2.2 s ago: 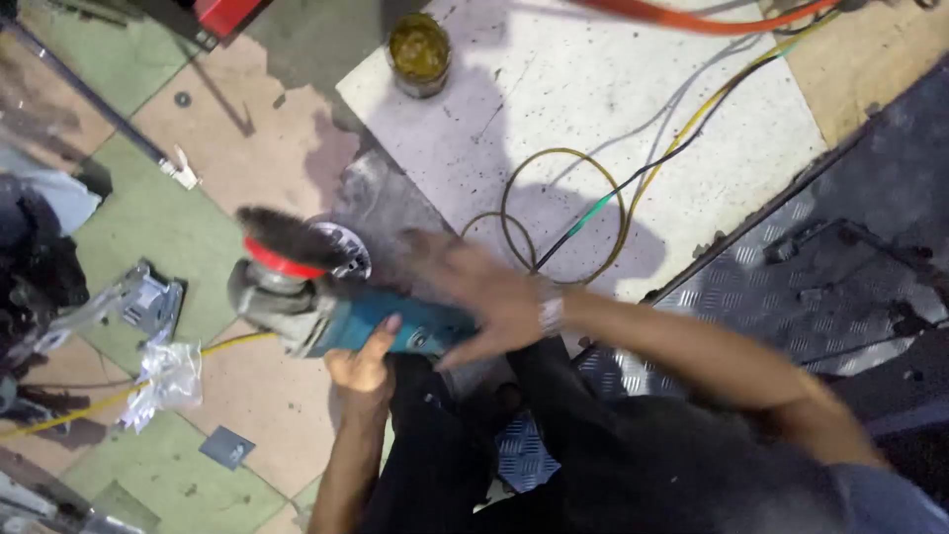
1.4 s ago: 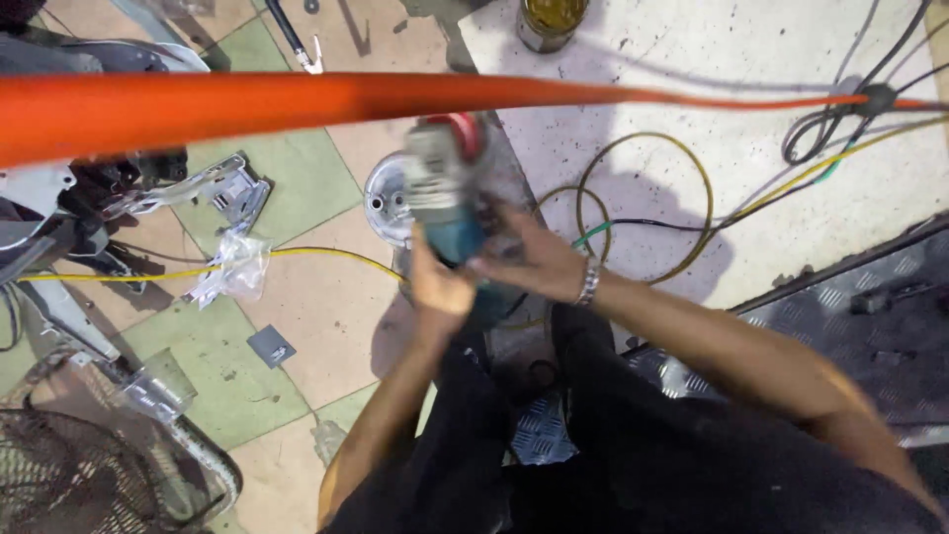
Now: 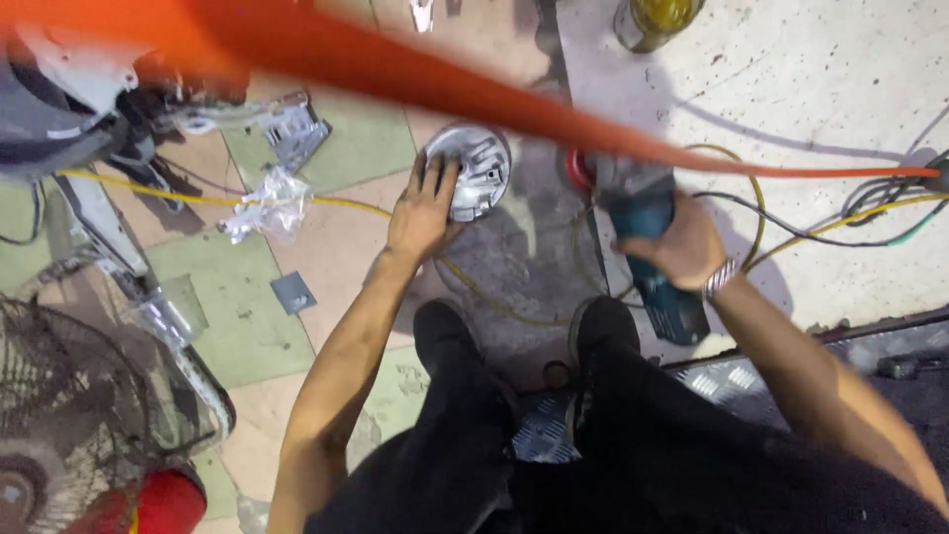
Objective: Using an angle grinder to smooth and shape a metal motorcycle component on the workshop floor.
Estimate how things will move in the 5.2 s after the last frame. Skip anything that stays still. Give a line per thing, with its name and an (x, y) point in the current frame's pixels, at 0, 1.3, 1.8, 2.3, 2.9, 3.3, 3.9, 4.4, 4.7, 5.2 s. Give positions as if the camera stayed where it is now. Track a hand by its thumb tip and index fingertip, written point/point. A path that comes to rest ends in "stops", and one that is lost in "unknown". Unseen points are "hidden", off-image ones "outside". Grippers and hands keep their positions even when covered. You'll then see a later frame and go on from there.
teal angle grinder with red wheel: (641, 215) (595, 245) (579, 252) (571, 263) (561, 285) (562, 278) (563, 294) (567, 285) stops
round silver motorcycle brake plate: (464, 172) (463, 229) (467, 217) stops
left hand: (460, 224)/(455, 158) (472, 246)/(459, 234) (469, 243)/(462, 198) (461, 236)/(461, 195) (450, 220)/(473, 193) stops
right hand: (608, 248)/(647, 201) (576, 289)/(612, 228) (569, 294)/(603, 234) (568, 303)/(599, 246) (571, 323)/(579, 258) (572, 315)/(583, 252) (572, 331)/(581, 268) (578, 320)/(589, 258) stops

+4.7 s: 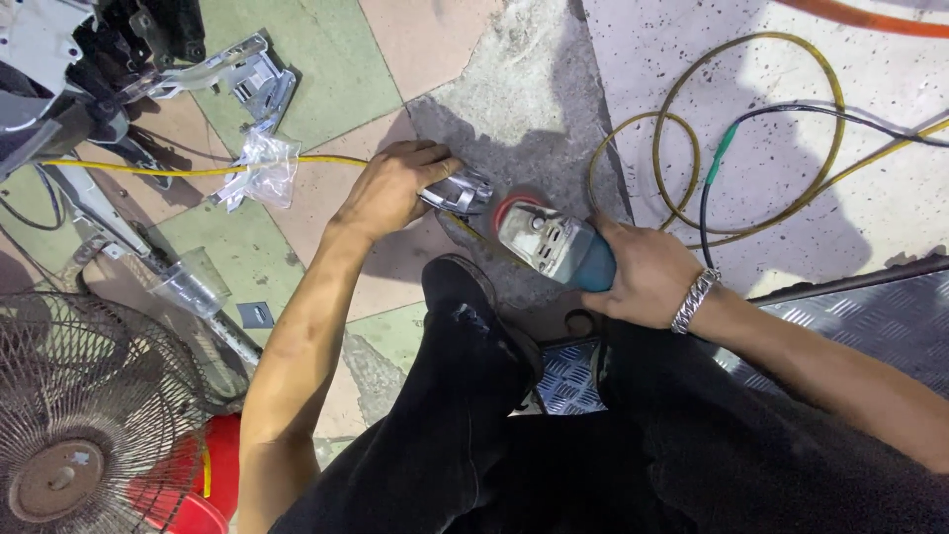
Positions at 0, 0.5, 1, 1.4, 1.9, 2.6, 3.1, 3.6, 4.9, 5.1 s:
teal angle grinder with red wheel: (572, 252) (572, 254) (564, 254) (566, 250) (560, 256) (609, 256) (597, 252) (586, 260) (593, 259) (580, 259)
round silver motorcycle brake plate: (457, 191) (457, 188) (454, 187) (460, 192) (463, 185) (470, 188) (479, 191) stops
left hand: (431, 197)/(461, 163) (434, 196)/(457, 164) (434, 196)/(461, 162) (429, 197)/(461, 160) (438, 192)/(466, 162) (447, 204)/(468, 167) (455, 206)/(475, 171) (456, 205)/(482, 176) (477, 235)/(465, 178) (480, 239)/(472, 183)
right hand: (584, 294)/(597, 221) (583, 297)/(596, 227) (573, 295)/(588, 222) (578, 293)/(588, 214) (570, 301)/(586, 224) (620, 306)/(635, 220) (609, 302)/(624, 220) (601, 306)/(609, 225) (595, 313)/(616, 227) (587, 310)/(605, 228)

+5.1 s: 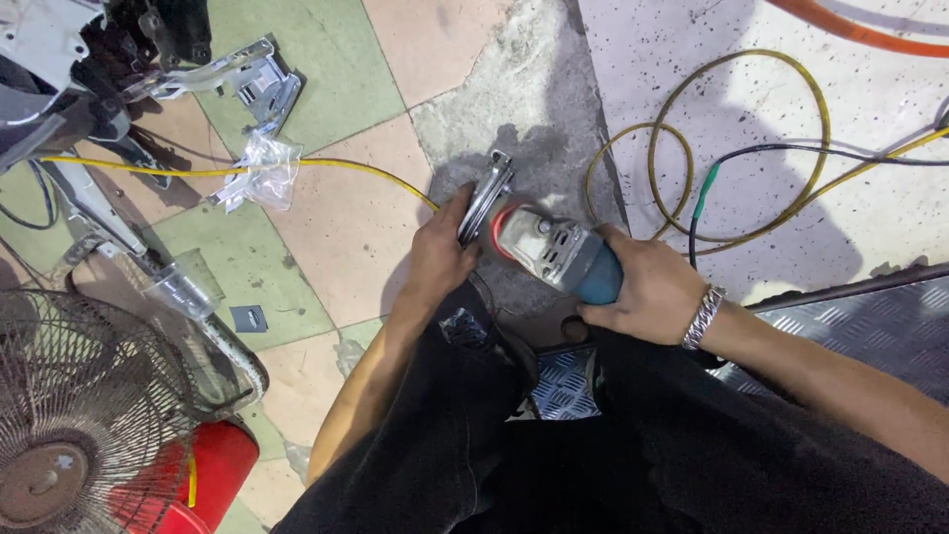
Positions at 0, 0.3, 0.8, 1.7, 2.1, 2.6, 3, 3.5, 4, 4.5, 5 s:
teal angle grinder with red wheel: (578, 261) (579, 255) (581, 254) (590, 255) (591, 251) (598, 252) (599, 251) (601, 251) (600, 247) (604, 252) (599, 244)
right hand: (585, 311)/(603, 231) (584, 304)/(605, 227) (587, 300)/(605, 223) (596, 305)/(614, 230) (593, 303)/(616, 226) (599, 306)/(622, 232) (602, 307)/(621, 230) (601, 307)/(622, 230) (601, 304)/(621, 226) (602, 311)/(623, 231) (595, 301)/(618, 233)

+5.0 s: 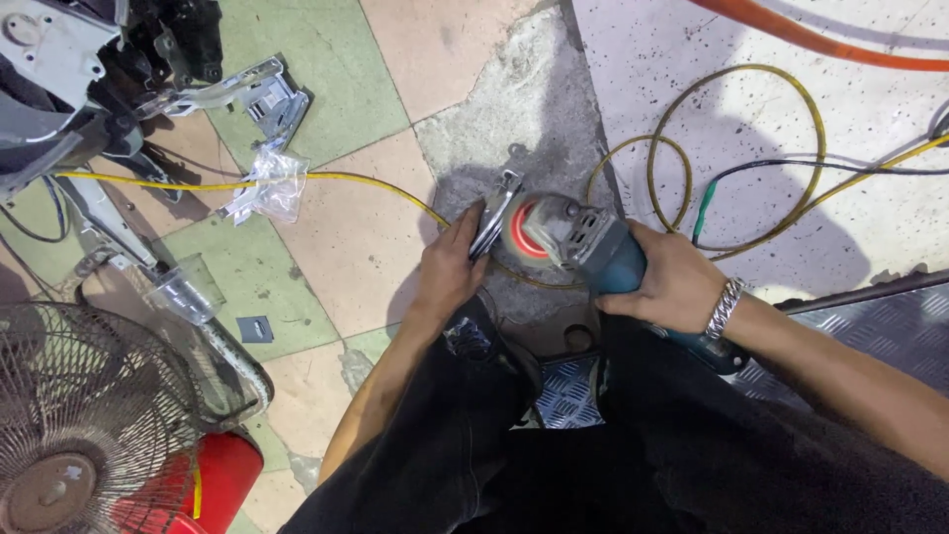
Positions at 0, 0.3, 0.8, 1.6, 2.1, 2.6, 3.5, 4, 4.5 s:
teal angle grinder with red wheel: (602, 249) (595, 251) (596, 250) (603, 246) (603, 238) (637, 230) (584, 271) (606, 241) (589, 245)
round silver motorcycle brake plate: (495, 214) (491, 213) (495, 216) (497, 214) (498, 211) (473, 203) (461, 188) (462, 181) (469, 179)
left hand: (488, 251)/(483, 202) (487, 253)/(480, 203) (488, 253)/(482, 206) (489, 252)/(485, 203) (488, 250)/(486, 201) (476, 221)/(450, 198) (455, 194)/(441, 195) (464, 221)/(405, 209) (452, 232)/(466, 138)
right hand: (599, 305)/(620, 238) (590, 303)/(614, 246) (588, 302)/(612, 249) (598, 301)/(625, 248) (594, 288)/(619, 228) (619, 283)/(656, 237) (586, 323)/(604, 254) (590, 288)/(628, 227) (597, 280)/(620, 225)

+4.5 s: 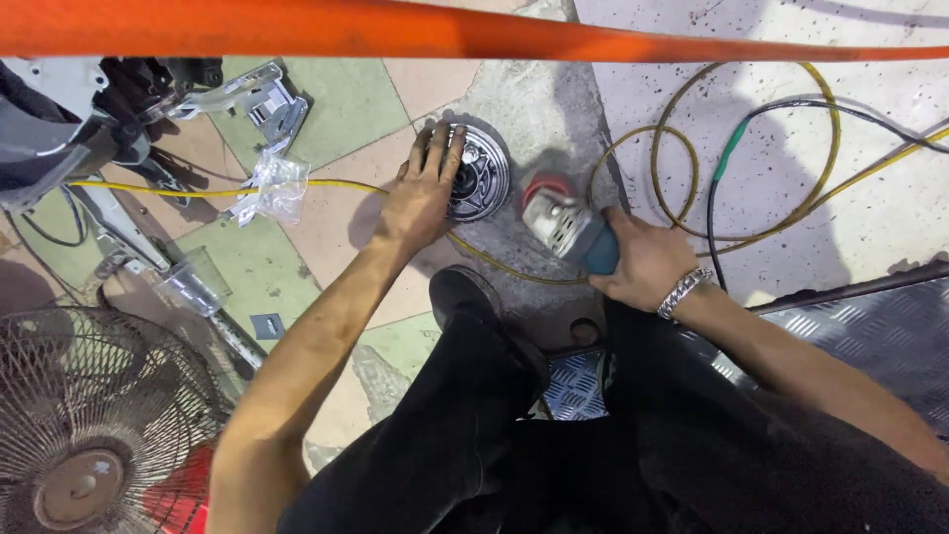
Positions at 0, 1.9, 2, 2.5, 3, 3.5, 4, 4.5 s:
teal angle grinder with red wheel: (583, 237) (579, 223) (580, 229) (564, 223) (571, 213) (570, 217) (571, 200) (588, 213)
left hand: (444, 227)/(458, 131) (439, 198)/(457, 131) (454, 228)/(450, 129) (452, 228)/(450, 130) (422, 197)/(470, 139) (455, 228)/(447, 129) (441, 230)/(459, 137) (444, 228)/(461, 138)
right hand: (591, 273)/(613, 217) (584, 262)/(607, 200) (588, 269)/(608, 205) (568, 262)/(587, 197) (578, 256)/(597, 186) (577, 259)/(598, 192) (574, 245)/(598, 183) (592, 256)/(616, 189)

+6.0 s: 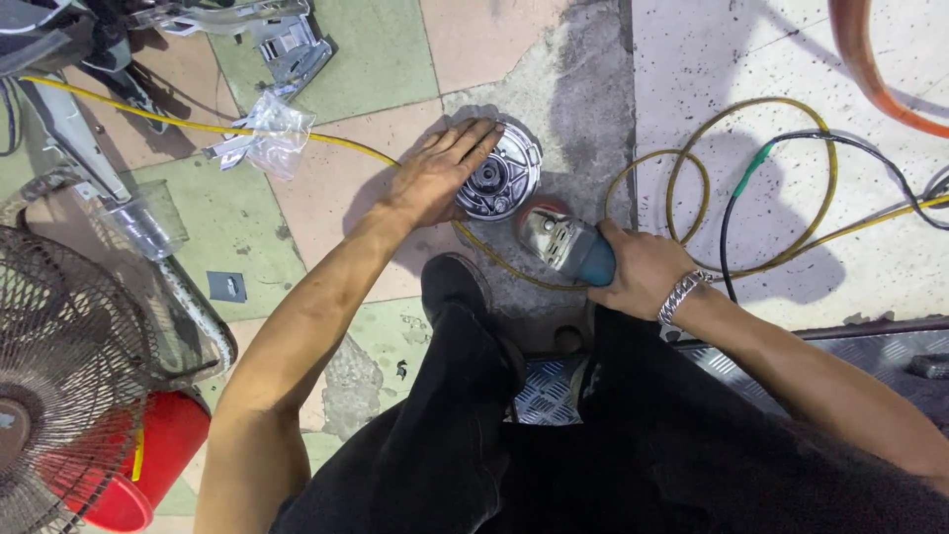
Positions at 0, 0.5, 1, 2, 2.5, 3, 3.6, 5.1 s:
teal angle grinder with red wheel: (578, 252) (582, 241) (575, 235) (567, 243) (568, 240) (579, 232) (598, 230) (575, 237)
left hand: (454, 217)/(492, 133) (454, 216)/(495, 134) (452, 191)/(503, 141) (450, 210)/(501, 131) (438, 168)/(509, 134) (440, 166)/(512, 141) (462, 188)/(495, 137) (445, 172)/(505, 128)
right hand: (589, 289)/(605, 228) (596, 281)/(612, 224) (599, 278)/(609, 223) (579, 288)/(598, 228) (588, 284)/(600, 230) (596, 278)/(607, 220) (602, 277)/(628, 211) (595, 279)/(602, 225)

